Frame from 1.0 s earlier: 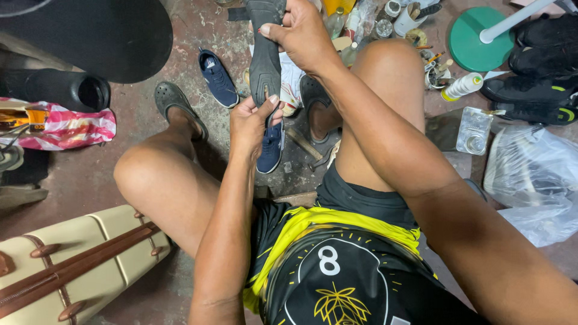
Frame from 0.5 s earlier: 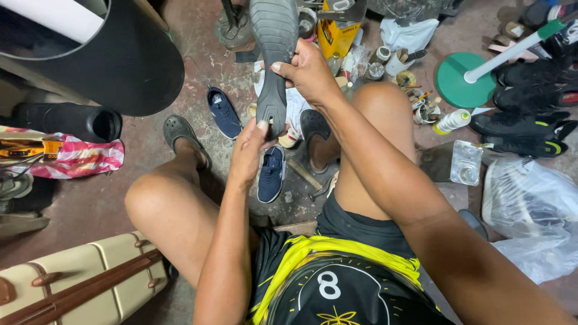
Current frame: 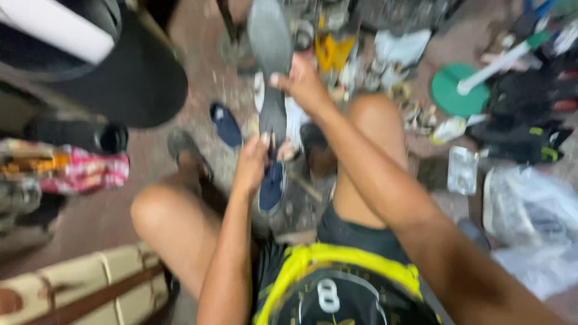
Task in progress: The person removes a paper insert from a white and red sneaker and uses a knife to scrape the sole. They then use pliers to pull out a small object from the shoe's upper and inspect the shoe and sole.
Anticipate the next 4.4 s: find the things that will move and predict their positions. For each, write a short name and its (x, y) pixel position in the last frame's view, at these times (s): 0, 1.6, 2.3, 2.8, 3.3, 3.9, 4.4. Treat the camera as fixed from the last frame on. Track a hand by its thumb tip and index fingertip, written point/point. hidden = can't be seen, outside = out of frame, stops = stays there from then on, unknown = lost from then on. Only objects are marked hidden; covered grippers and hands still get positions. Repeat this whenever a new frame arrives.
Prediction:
dark gray rubber shoe sole: (272, 70) hidden (266, 106) stops
white and red sneaker: (286, 147) (286, 147) (265, 138) (261, 138) (261, 134) (339, 138) (384, 150)
left hand: (266, 138)/(276, 137) (215, 214)/(142, 215) (201, 189)/(138, 181) (199, 92)/(155, 70) (212, 120)/(174, 103) unknown

